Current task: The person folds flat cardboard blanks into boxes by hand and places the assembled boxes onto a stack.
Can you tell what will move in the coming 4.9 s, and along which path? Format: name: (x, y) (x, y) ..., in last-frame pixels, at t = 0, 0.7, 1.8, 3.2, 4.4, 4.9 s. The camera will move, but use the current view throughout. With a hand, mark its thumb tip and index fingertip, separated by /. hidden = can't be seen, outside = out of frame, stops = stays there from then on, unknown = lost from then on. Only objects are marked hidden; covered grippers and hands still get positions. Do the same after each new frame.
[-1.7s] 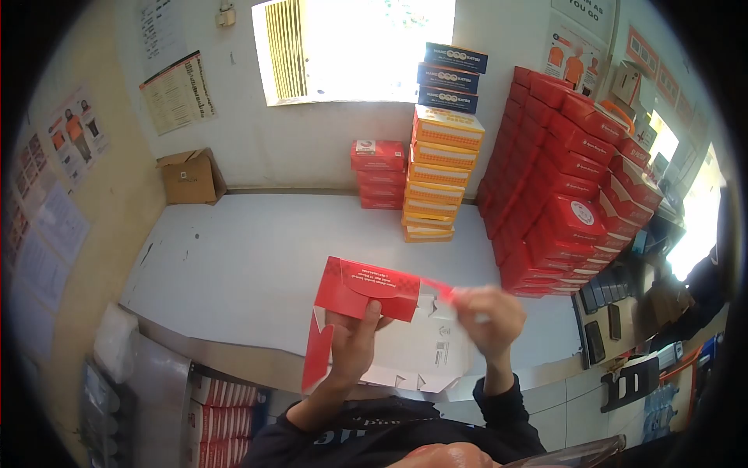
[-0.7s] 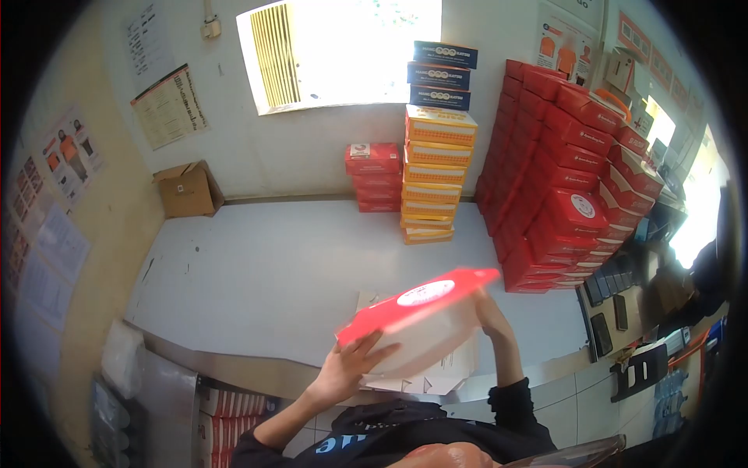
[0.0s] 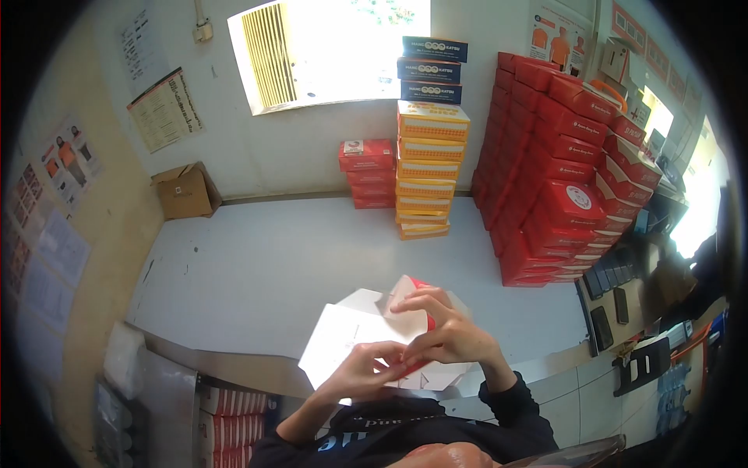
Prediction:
red cardboard box: (374, 333) (342, 331) (385, 335) (407, 339) (391, 304) (579, 183)
left hand: (401, 360)/(407, 346) (368, 319)/(363, 309) (378, 367)/(372, 295) (385, 334)/(380, 306) (365, 325)/(315, 306) (447, 352)/(413, 274)
right hand: (410, 349)/(406, 345) (393, 342)/(389, 335) (428, 327)/(406, 321) (401, 316)/(415, 285) (413, 356)/(463, 284) (584, 214)/(589, 182)

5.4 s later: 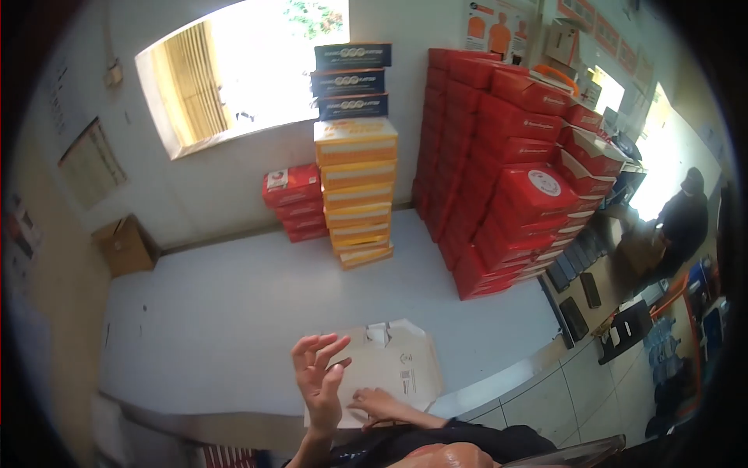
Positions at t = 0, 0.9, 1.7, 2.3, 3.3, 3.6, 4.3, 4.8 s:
red cardboard box: (380, 372) outside (217, 443) (306, 440) outside (286, 454) (270, 425) (225, 454)
left hand: (338, 366)/(313, 335) (348, 454)/(360, 442) (277, 381)/(264, 363) (327, 424)/(327, 398) (350, 437)/(353, 422) (350, 417)/(353, 406) (289, 379)/(283, 360) (282, 387)/(278, 378)
right hand: (365, 427)/(347, 406) (395, 445)/(388, 431) (333, 379)/(330, 372) (390, 331)/(377, 321) (343, 413)/(350, 404) (346, 419)/(347, 407) (351, 416)/(354, 391) (325, 422)/(322, 418)

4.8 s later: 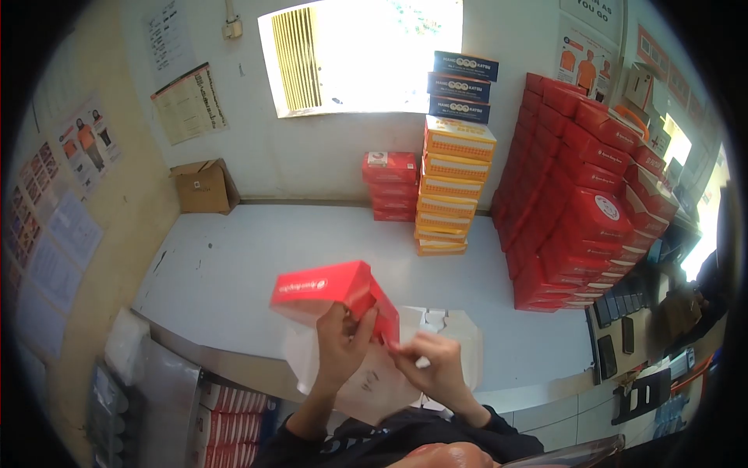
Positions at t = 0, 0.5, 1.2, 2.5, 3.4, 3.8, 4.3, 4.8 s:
red cardboard box: (345, 322) (400, 339) (405, 354) (368, 325) (405, 374) (364, 322) (517, 270) (609, 193)
left hand: (371, 311)/(370, 303) (393, 366)/(394, 351) (380, 393)/(393, 325) (341, 327)/(381, 316) (405, 408)/(381, 350) (364, 351)/(347, 331) (484, 370)/(476, 307) (398, 384)/(436, 330)
right hand: (397, 356)/(397, 350) (437, 338)/(449, 319) (450, 346)/(435, 344) (407, 358)/(404, 334) (404, 423)/(417, 362) (419, 370)/(469, 321) (521, 310)/(539, 266) (591, 231)/(605, 206)

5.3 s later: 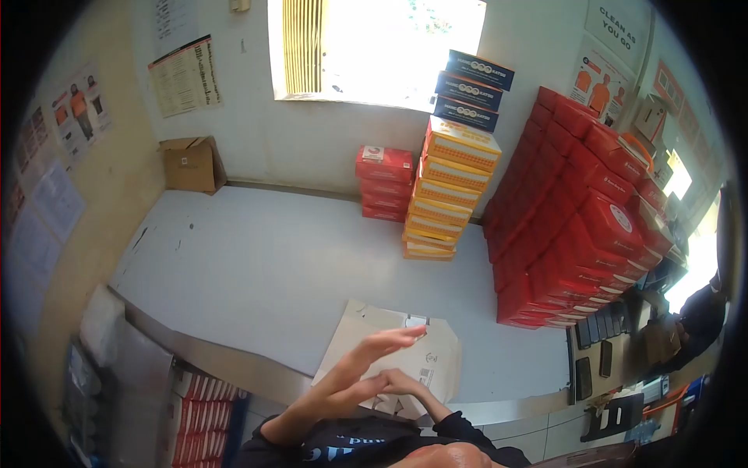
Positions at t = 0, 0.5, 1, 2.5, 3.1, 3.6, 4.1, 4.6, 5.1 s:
red cardboard box: (392, 355) (394, 394) (387, 352) (390, 378) (387, 369) (362, 341) (391, 359) (396, 418) (410, 407)
left hand: (397, 390)/(410, 346) (385, 390)/(387, 389) (394, 387)/(410, 378) (381, 387)/(374, 383) (389, 368)/(396, 347) (382, 355)/(373, 333) (401, 372)/(403, 353) (385, 448)/(418, 358) (402, 439)/(417, 355)
right hand: (375, 397)/(372, 391) (436, 353)/(446, 336) (408, 398)/(395, 393) (420, 348)/(416, 336) (406, 382)/(411, 372) (414, 364)/(417, 362) (415, 390)/(423, 361) (484, 414)/(458, 370) (419, 458)/(405, 442)

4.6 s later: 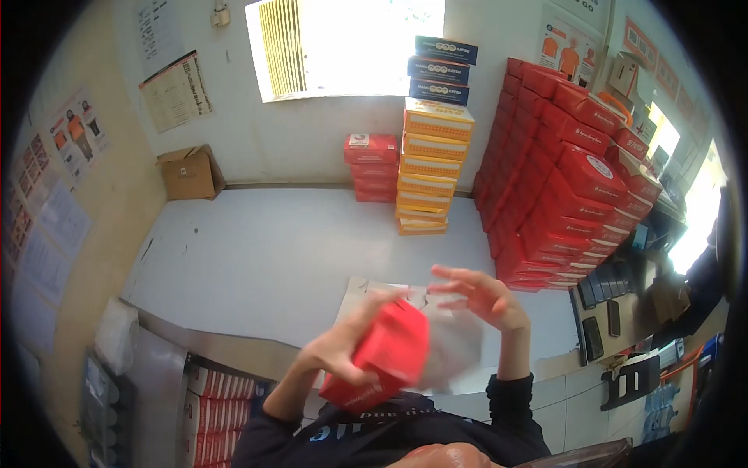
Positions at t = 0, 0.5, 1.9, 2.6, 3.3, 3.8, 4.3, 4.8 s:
red cardboard box: (388, 351) (400, 338) (386, 357) (382, 349) (445, 256) (597, 151) stops
red cardboard box: (368, 302) (368, 302) (368, 302) (368, 302) (368, 302) (368, 302) (402, 319) (366, 302)
left hand: (381, 385)/(404, 295) (402, 383)/(402, 291) (383, 346)/(371, 305) (385, 380)/(364, 319) (397, 278)/(382, 252) (396, 281)/(393, 260) (384, 306)/(382, 291) (369, 311)/(367, 285)
right hand: (473, 342)/(441, 300) (416, 395)/(399, 375) (375, 350)/(398, 304) (386, 401)/(397, 332) (436, 313)/(453, 262) (609, 182)/(610, 155) (373, 374)/(369, 358) (401, 335)/(399, 332)

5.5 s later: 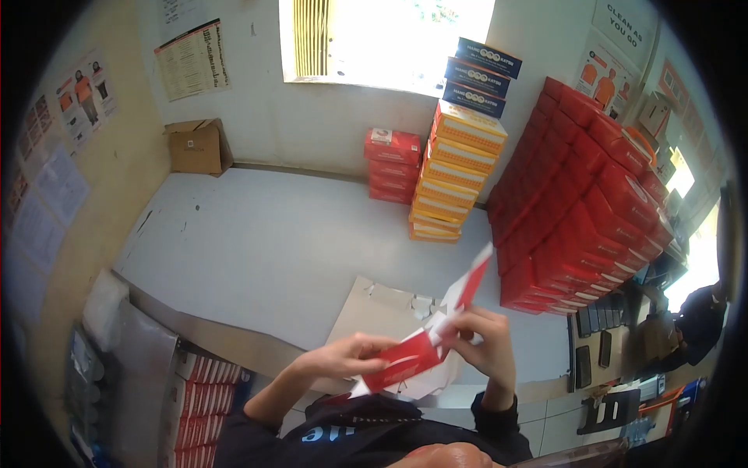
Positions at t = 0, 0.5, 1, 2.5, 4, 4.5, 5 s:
red cardboard box: (421, 345) (402, 337) (370, 399) (423, 322) (456, 349) (430, 350) (388, 329)
left hand: (389, 367)/(409, 350) (379, 296)/(378, 275) (387, 360)/(395, 332) (384, 307)/(384, 303) (389, 359)/(398, 304) (384, 373)/(377, 289) (325, 297)/(361, 293)
right hand: (438, 345)/(447, 335) (409, 374)/(415, 351) (413, 322)/(416, 319) (394, 342)/(410, 323) (421, 341)/(411, 303) (481, 351)/(449, 342) (402, 359)/(392, 342)

